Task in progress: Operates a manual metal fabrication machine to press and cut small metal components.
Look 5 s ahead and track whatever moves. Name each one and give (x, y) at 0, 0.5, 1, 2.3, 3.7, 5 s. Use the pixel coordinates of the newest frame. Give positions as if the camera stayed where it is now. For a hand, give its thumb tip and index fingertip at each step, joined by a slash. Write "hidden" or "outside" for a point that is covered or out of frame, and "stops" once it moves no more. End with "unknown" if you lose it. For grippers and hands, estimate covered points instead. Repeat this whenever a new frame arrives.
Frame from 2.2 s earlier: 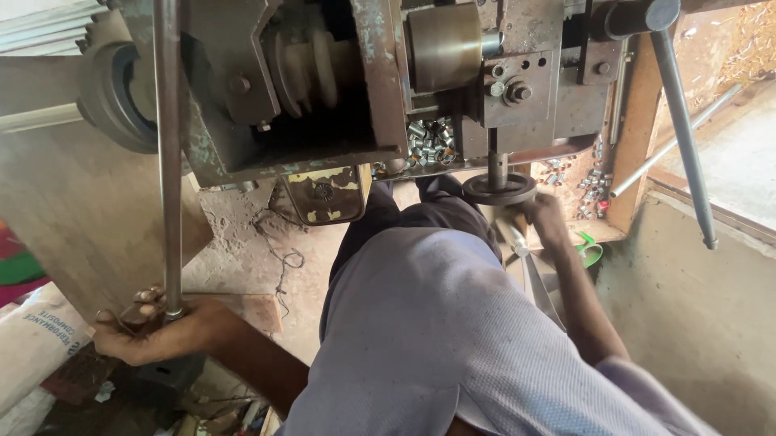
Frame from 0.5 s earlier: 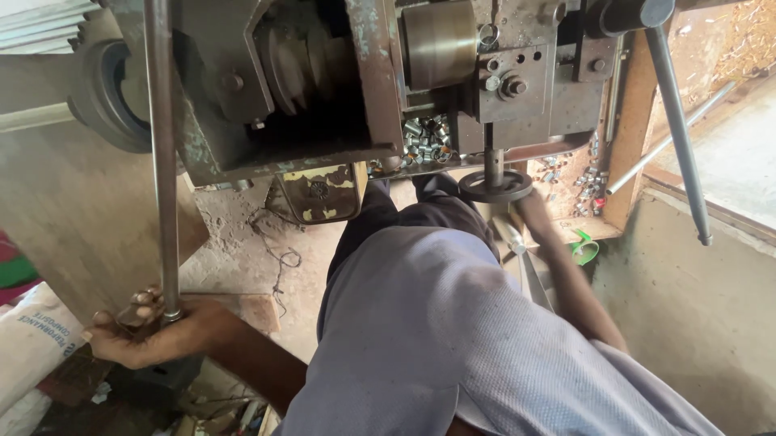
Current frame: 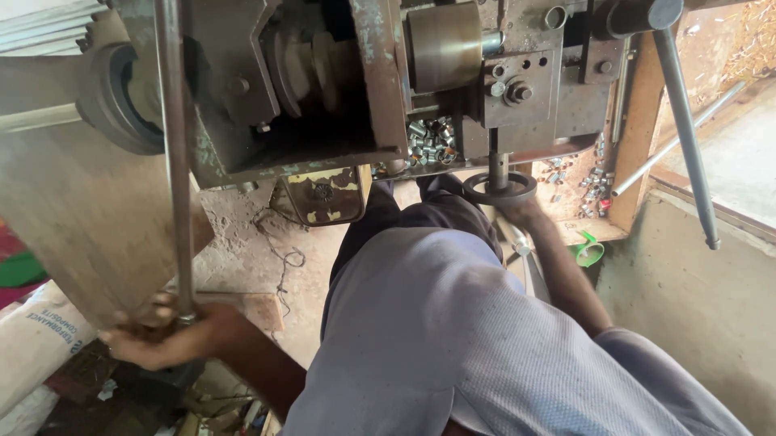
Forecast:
left hand: (154, 304)/(107, 336) (134, 305)/(92, 333) (135, 357)/(106, 319) (162, 305)/(117, 339) (98, 346)/(109, 313) (166, 301)/(117, 341)
right hand: (481, 195)/(478, 197) (476, 207)/(477, 207) (561, 179)/(515, 181) (487, 198)/(484, 200) (557, 181)/(512, 191) (492, 204)/(481, 197)

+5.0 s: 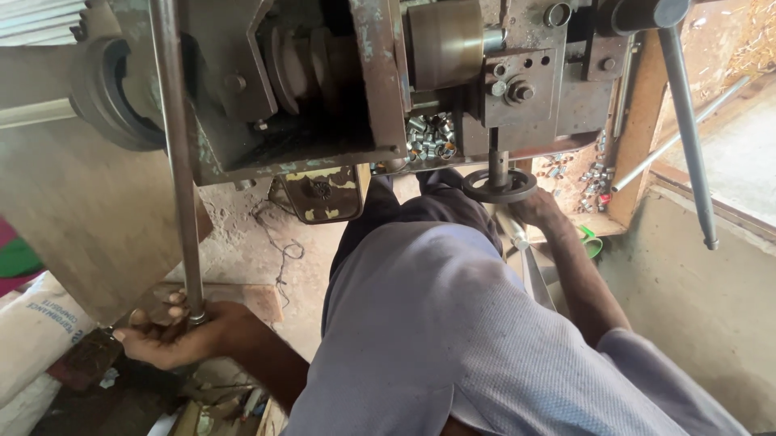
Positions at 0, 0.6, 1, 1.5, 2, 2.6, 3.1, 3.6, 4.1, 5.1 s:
long steel lever: (179, 157) (168, 157) (170, 156) (171, 157) (166, 157) (176, 161) (162, 156) (168, 157) (169, 156) (175, 154)
left hand: (163, 299)/(114, 339) (100, 348)/(106, 308) (141, 299)/(94, 324) (120, 337)/(117, 307) (114, 341)/(102, 308) (167, 294)/(114, 335) (116, 325)/(102, 313) (104, 340)/(101, 310) (106, 339)/(108, 306) (141, 299)/(106, 318)
right hand: (492, 197)/(480, 190) (475, 202)/(472, 206) (559, 173)/(516, 177) (557, 169)/(512, 179) (476, 194)/(473, 201) (487, 190)/(480, 191) (487, 192)/(486, 189) (559, 174)/(518, 186) (557, 172)/(514, 180) (471, 201)/(468, 195)

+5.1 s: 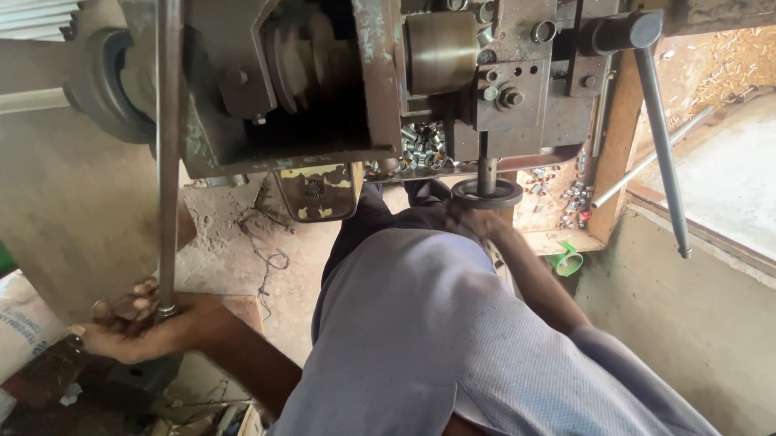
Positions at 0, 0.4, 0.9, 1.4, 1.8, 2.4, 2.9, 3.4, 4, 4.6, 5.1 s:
left hand: (127, 303)/(89, 323) (149, 290)/(97, 323) (133, 294)/(85, 322) (107, 329)/(89, 307) (114, 312)/(78, 317) (97, 320)/(85, 308) (126, 338)/(130, 310) (128, 293)/(81, 327) (113, 332)/(91, 316) (114, 333)/(95, 315) (127, 301)/(85, 325)
right hand: (462, 210)/(458, 205) (467, 207)/(464, 198) (477, 203)/(468, 202) (549, 177)/(508, 184) (542, 175)/(501, 190) (466, 204)/(462, 203) (484, 191)/(476, 192) (500, 205)/(491, 199) (547, 181)/(508, 191) (540, 188)/(500, 200) (504, 211)/(487, 212)

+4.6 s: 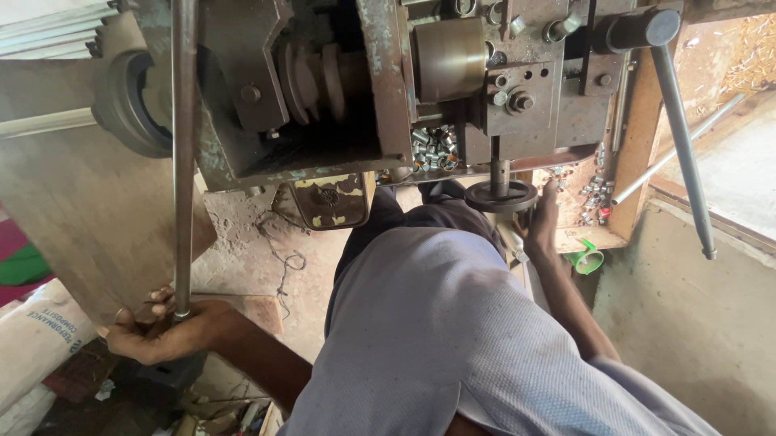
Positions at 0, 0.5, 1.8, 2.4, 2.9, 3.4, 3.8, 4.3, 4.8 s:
left hand: (133, 334)/(116, 316) (145, 303)/(106, 326) (146, 295)/(106, 328) (138, 308)/(110, 321) (145, 300)/(105, 331) (166, 301)/(122, 342) (129, 327)/(108, 318) (146, 304)/(106, 326) (143, 302)/(107, 318)
right hand: (549, 189)/(509, 201) (513, 212)/(496, 214) (562, 184)/(520, 196) (559, 177)/(518, 190) (510, 191)/(501, 200) (495, 195)/(487, 190) (512, 203)/(500, 203) (555, 183)/(518, 189) (555, 178)/(513, 188)

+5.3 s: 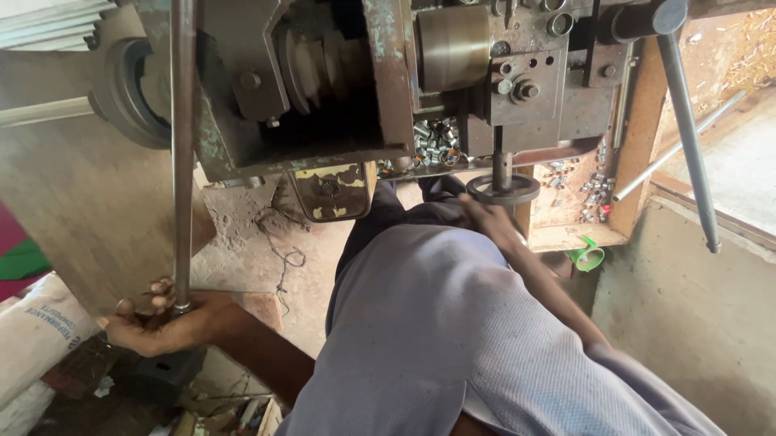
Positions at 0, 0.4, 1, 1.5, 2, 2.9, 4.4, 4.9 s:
left hand: (150, 298)/(109, 320) (156, 291)/(108, 325) (143, 291)/(101, 317) (140, 297)/(98, 324) (117, 334)/(116, 305) (163, 285)/(111, 326) (142, 314)/(107, 316) (145, 296)/(105, 327)
right hand: (480, 193)/(471, 213) (497, 218)/(478, 219) (499, 215)/(492, 212) (549, 183)/(518, 201) (556, 176)/(512, 188) (476, 200)/(474, 200) (560, 177)/(517, 184) (538, 185)/(506, 197)

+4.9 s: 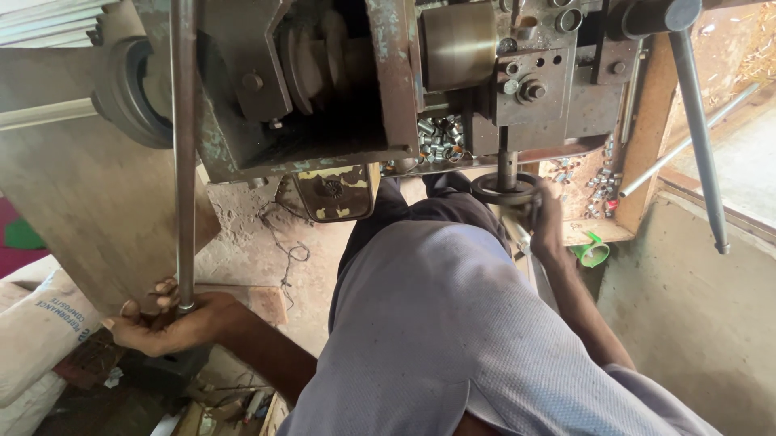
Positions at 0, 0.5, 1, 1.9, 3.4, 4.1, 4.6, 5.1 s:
long steel lever: (184, 154) (186, 157) (182, 151) (188, 156) (201, 152) (191, 156) stops
left hand: (152, 292)/(113, 323) (155, 294)/(116, 323) (155, 291)/(114, 322) (124, 335)/(121, 305) (180, 292)/(140, 315) (156, 290)/(114, 325) (160, 302)/(119, 317) (157, 299)/(120, 323)
right hand: (546, 182)/(513, 194) (510, 233)/(495, 216) (479, 197)/(479, 197) (569, 175)/(524, 185) (507, 193)/(498, 191) (493, 210)/(488, 201) (574, 179)/(529, 178) (572, 175)/(523, 184)

